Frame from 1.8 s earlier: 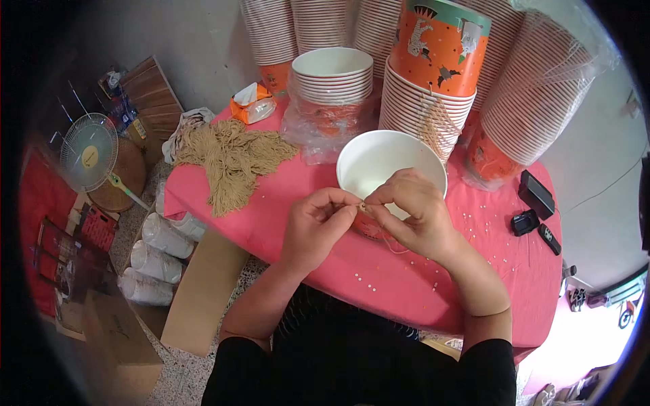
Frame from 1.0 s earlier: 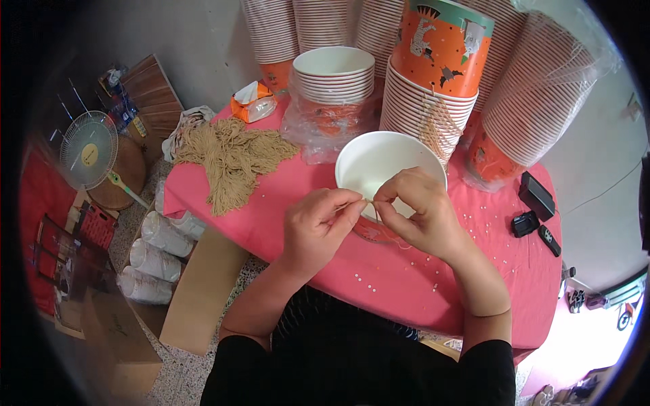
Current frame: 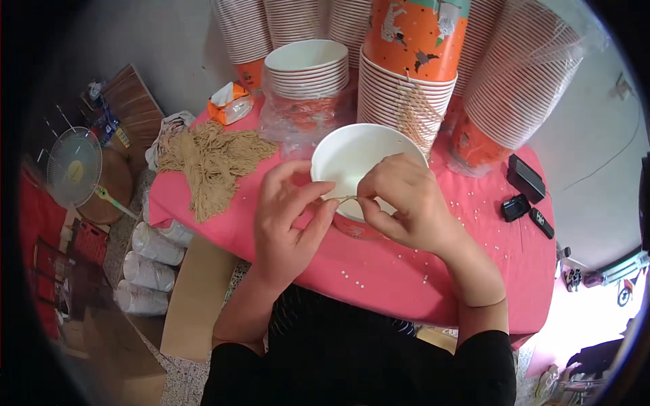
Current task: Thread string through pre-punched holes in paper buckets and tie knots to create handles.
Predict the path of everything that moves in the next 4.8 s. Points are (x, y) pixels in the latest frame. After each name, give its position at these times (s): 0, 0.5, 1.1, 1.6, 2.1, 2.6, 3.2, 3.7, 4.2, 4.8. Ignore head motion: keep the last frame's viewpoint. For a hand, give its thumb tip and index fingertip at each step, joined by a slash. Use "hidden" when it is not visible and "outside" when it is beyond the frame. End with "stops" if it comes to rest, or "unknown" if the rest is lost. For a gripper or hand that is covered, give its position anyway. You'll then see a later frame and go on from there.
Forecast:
orange paper bucket: (367, 167) (367, 167) (367, 167) (371, 183) (343, 185) (355, 181) (355, 181) (355, 181) (354, 186) (365, 187)
piece of twine: (347, 198) (351, 204) (390, 172) (408, 163) (385, 174) (393, 175) (394, 162) (339, 183) (352, 205) (354, 192)
left hand: (332, 200)/(327, 186) (334, 205)/(333, 199) (331, 204)/(328, 197) (336, 227)/(336, 213) (295, 157)/(296, 150) (389, 231)/(401, 208) (321, 205)/(322, 194) (353, 218)/(349, 213) (345, 236)/(343, 224) (340, 258)/(348, 251)
right hand: (366, 203)/(370, 195) (356, 215)/(358, 204) (408, 169)/(416, 163) (441, 152)/(445, 147) (434, 204)/(435, 201) (412, 194)/(405, 186) (422, 148)/(426, 145) (368, 224)/(353, 201) (381, 204)/(378, 200) (387, 239)/(388, 236)

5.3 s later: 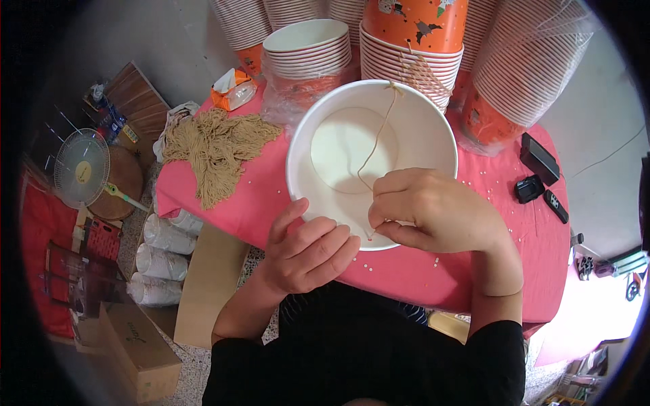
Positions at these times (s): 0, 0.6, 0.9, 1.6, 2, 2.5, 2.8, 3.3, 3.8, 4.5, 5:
piece of twine: (362, 167) (369, 163) (376, 162) (378, 156) (390, 145) (389, 145) (375, 204) (369, 191) (359, 195) (370, 176) (358, 197)
left hand: (345, 244)/(354, 241) (344, 238)/(352, 233) (343, 213)/(346, 203) (340, 211)/(335, 209) (326, 202)/(321, 200) (323, 216)/(317, 211) (295, 204)/(291, 197) (349, 186)/(346, 178) (353, 190)/(354, 184) (347, 198)/(352, 198) (345, 197)/(355, 198)
right hand: (389, 227)/(393, 223) (380, 232)/(387, 228) (381, 230)/(376, 219) (375, 210)/(364, 203) (373, 202)/(357, 195) (370, 208)/(366, 191) (390, 212)/(386, 199) (391, 186)/(376, 179) (379, 170)/(371, 150) (393, 174)/(392, 163) (374, 203)/(373, 195)

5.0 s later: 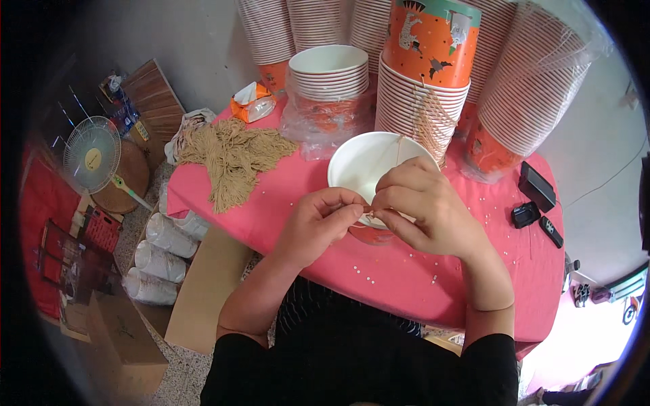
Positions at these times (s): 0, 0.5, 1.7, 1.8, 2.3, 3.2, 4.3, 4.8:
piece of twine: (370, 211) (361, 214) (388, 173) (388, 173) (388, 164) (361, 213) stops
left hand: (358, 210)/(367, 212) (365, 219)/(364, 214) (363, 228)/(361, 219) (363, 228)/(360, 218) (344, 213)/(345, 211) (343, 211)/(350, 212) (348, 214)/(353, 213) (349, 215)/(353, 216)
right hand: (384, 217)/(384, 209) (377, 215)/(381, 209) (371, 222)/(379, 225) (371, 222)/(378, 223) (363, 219)/(368, 213) (366, 218)/(367, 208) (371, 214)/(370, 208) (367, 218)/(367, 211)

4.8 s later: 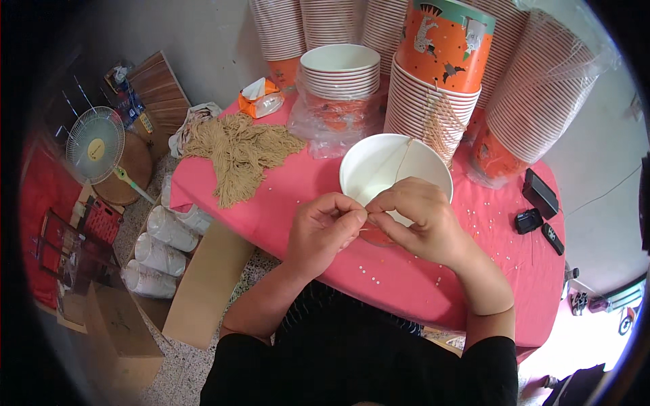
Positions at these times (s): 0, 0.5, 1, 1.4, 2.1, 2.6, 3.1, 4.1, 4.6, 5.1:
orange paper bucket: (394, 178) (394, 178) (394, 178) (394, 178) (394, 178) (394, 178) (394, 178) (385, 186) (366, 168) outside
piece of twine: (368, 215) (369, 215) (372, 210) (376, 205) (376, 210) (422, 172) (426, 172) (415, 190) (430, 159) (472, 44)
left hand: (359, 215)/(362, 216) (361, 215)/(363, 210) (359, 212)/(361, 206) (358, 212)/(361, 204) (363, 219)/(361, 215) (355, 227)/(354, 221) (362, 225)/(361, 221) (331, 191)/(326, 184) (301, 157)/(305, 150) (334, 152)/(333, 144)
right hand: (377, 219)/(377, 211) (379, 212)/(381, 207) (382, 209)/(385, 202) (385, 200)/(393, 194) (395, 215)/(396, 206) (458, 152)/(458, 148) (458, 152)/(457, 147) (455, 226)/(470, 201) (431, 213)/(441, 174) unknown

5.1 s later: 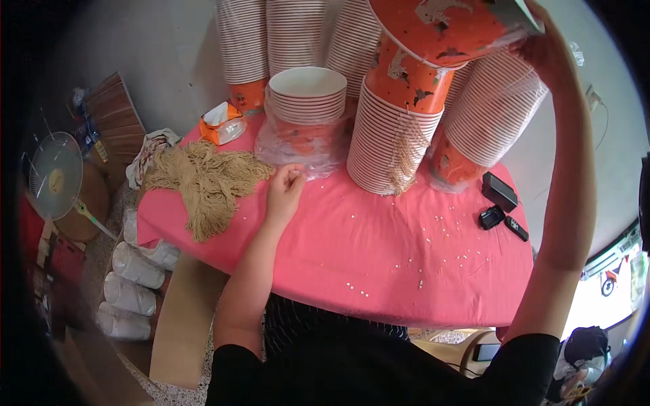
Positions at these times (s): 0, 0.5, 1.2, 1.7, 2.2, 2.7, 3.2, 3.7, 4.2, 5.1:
orange paper bucket: (452, 25) (426, 58) (415, 85) stops
piece of twine: (447, 69) (447, 87) (418, 113) stops
orange paper bucket: (308, 83) (308, 83) (308, 83) (308, 83) (304, 81) (302, 74) (299, 168) (355, 210) (352, 215) (355, 218)
left hand: (310, 174)/(309, 166) (314, 187)/(315, 181) (312, 187)/(312, 180) (315, 191)/(316, 185) (317, 192)/(318, 185) (320, 191)/(310, 159) (278, 188)/(278, 173) (303, 178)/(312, 167) (312, 243)/(322, 180) unknown
right hand: (545, 14)/(525, 15) (471, 18)/(473, 38) (480, 41)/(465, 63) (348, 102)/(340, 87) (322, 98)/(324, 94) (320, 59)/(323, 55) (364, 146)/(359, 134) (407, 179)/(403, 170) (413, 192)/(410, 188) (394, 198)/(388, 186)

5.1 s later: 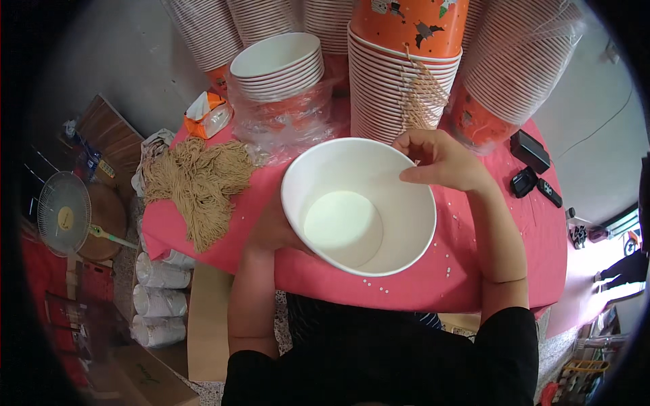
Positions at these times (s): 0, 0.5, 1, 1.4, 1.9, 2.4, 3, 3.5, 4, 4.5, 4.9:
orange paper bucket: (359, 207) (358, 204) (361, 208) (361, 211) (373, 218) (356, 248) (371, 247) (382, 247) (361, 238) (344, 247) (353, 211)
right hand: (403, 175)/(395, 161) (403, 172)/(395, 160) (392, 164)/(400, 163) (405, 168)/(407, 159) (411, 169)/(416, 159) (428, 159)/(432, 157) (398, 180)/(406, 169) (405, 177)/(414, 172) (421, 163)/(418, 155) (426, 159)/(429, 145) (422, 244)/(411, 219)

